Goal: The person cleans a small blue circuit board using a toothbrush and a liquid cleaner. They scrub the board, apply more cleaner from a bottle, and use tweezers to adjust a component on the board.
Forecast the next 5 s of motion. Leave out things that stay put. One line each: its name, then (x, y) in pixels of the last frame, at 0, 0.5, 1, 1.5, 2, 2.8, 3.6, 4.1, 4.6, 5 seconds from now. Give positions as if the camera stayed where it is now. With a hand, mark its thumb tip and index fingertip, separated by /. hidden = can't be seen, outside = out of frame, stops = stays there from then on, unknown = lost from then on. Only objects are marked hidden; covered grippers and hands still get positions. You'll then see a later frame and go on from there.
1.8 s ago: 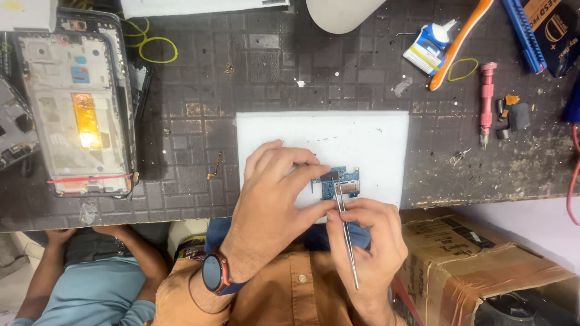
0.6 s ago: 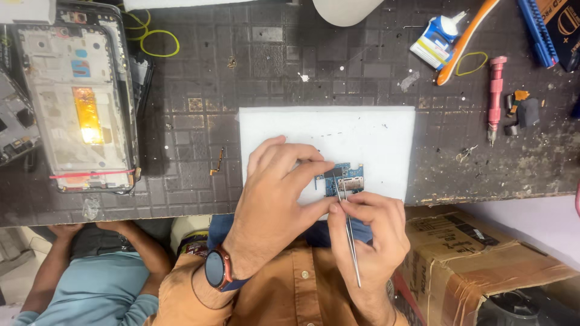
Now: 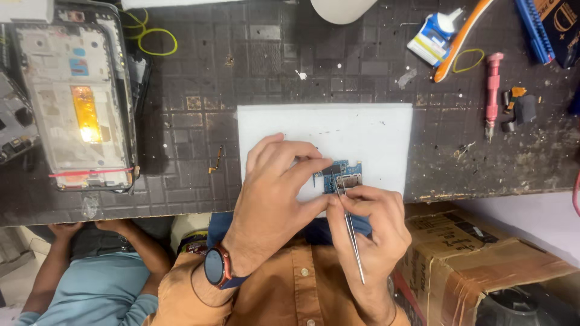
metal tweezers: (351, 231) (351, 234) (359, 240) (475, 149) (404, 95) (408, 92) stops
left hand: (327, 196)/(327, 166) (325, 199)/(327, 168) (334, 204)/(328, 169) (338, 206)/(328, 169) (338, 205)/(328, 169) (341, 199)/(333, 170) (336, 193)/(327, 191) (347, 214)/(335, 154) (338, 197)/(335, 162) (336, 193)/(331, 180)
right hand: (331, 200)/(346, 206) (330, 201)/(344, 206) (348, 209)/(355, 216) (447, 139)/(463, 169) (393, 109)/(423, 92) (360, 189)/(369, 178) (350, 194)/(360, 180) (355, 196)/(366, 205) (361, 190)/(367, 201) (359, 187)/(372, 166)

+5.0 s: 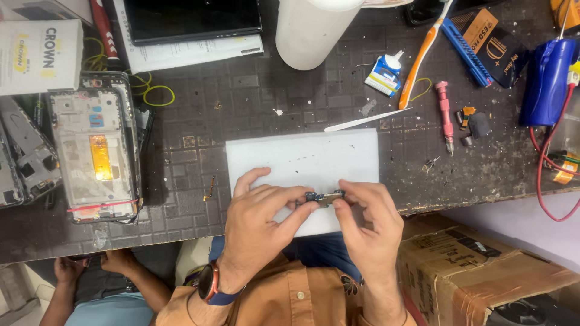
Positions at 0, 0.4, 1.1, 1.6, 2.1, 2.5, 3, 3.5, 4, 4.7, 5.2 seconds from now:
small blue circuit board: (321, 197) (321, 196) (321, 201) (317, 197) (316, 191) (317, 194) (314, 193) (316, 187) (311, 187) (314, 184) (312, 182)
orange and white toothbrush: (425, 48) (425, 48) (425, 48) (425, 48) (425, 48) (425, 48) (453, 65) (404, 226) (341, 240) (332, 246) (330, 236)
left hand: (314, 206)/(308, 196) (306, 199)/(306, 186) (292, 204)/(303, 186) (318, 219)/(312, 175) (318, 209)/(314, 178) (318, 210)/(314, 184) (316, 211)/(312, 179) (307, 208)/(307, 180) (288, 199)/(298, 193) (308, 207)/(304, 173) (310, 208)/(303, 176)
right hand: (337, 202)/(345, 182) (336, 198)/(340, 181) (344, 195)/(344, 177) (341, 195)/(343, 180) (420, 153)/(435, 137) (411, 117)/(427, 111) (451, 101)/(448, 108) (388, 263)/(393, 239) (356, 280)/(354, 253) (345, 280)/(341, 252) (343, 279)/(340, 251)

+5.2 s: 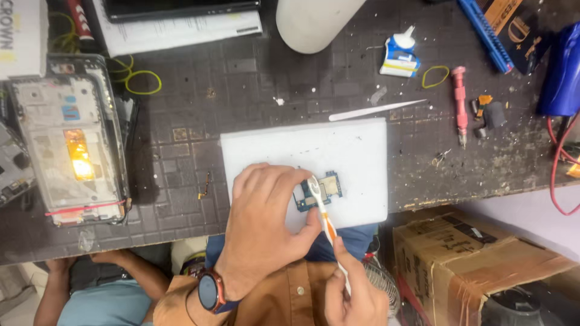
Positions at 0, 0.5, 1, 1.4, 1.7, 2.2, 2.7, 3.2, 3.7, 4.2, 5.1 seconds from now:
small blue circuit board: (319, 190) (320, 193) (319, 202) (314, 217) stops
orange and white toothbrush: (333, 237) (438, 214) (399, 183) (294, 235) (279, 231) (256, 237) (234, 206) (316, 231) (330, 277) (307, 252) (317, 253)
white plastic cleaner bottle: (316, 17) (316, 17) (316, 17) (316, 17) (316, 17) (316, 17) outside (377, 215) (359, 292) (330, 271) (455, 221)
white bottle cap: hidden hidden hidden hidden outside outside outside outside (435, 152) (435, 147) (435, 147)
left hand: (313, 212)/(306, 178) (312, 210)/(304, 178) (310, 215)/(301, 180) (274, 215)/(272, 179) (262, 201)/(267, 177) (260, 227)/(273, 201) (296, 190)/(251, 146) (384, 241)/(333, 161) outside/(348, 254) (330, 309)/(323, 239) (322, 238)/(341, 190)
right hand: (345, 278)/(342, 250) (414, 250)/(432, 232) (416, 216)/(387, 208) (320, 249)/(299, 262) (301, 248)/(284, 242) (332, 0)/outside outside outside (417, 147)/(462, 136) (415, 195)/(432, 164) (417, 232)/(494, 196)

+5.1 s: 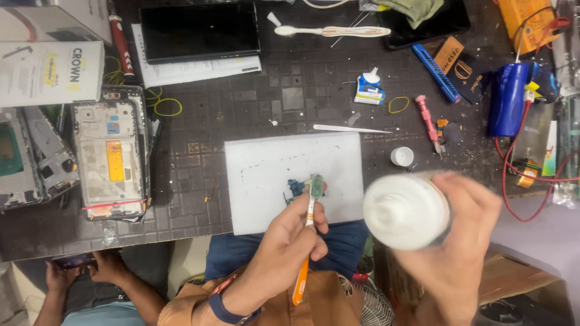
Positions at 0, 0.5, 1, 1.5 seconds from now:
orange and white toothbrush: (307, 240) (325, 246) stops
white plastic cleaner bottle: (417, 210) (450, 154) (461, 146) (460, 140)
left hand: (313, 233)/(329, 194) (334, 241)/(350, 217) (342, 241)/(351, 227) (342, 239)/(354, 220)
right hand: (389, 221)/(439, 184) (404, 157)/(423, 148) (418, 158)/(425, 151) (424, 162)/(419, 158)

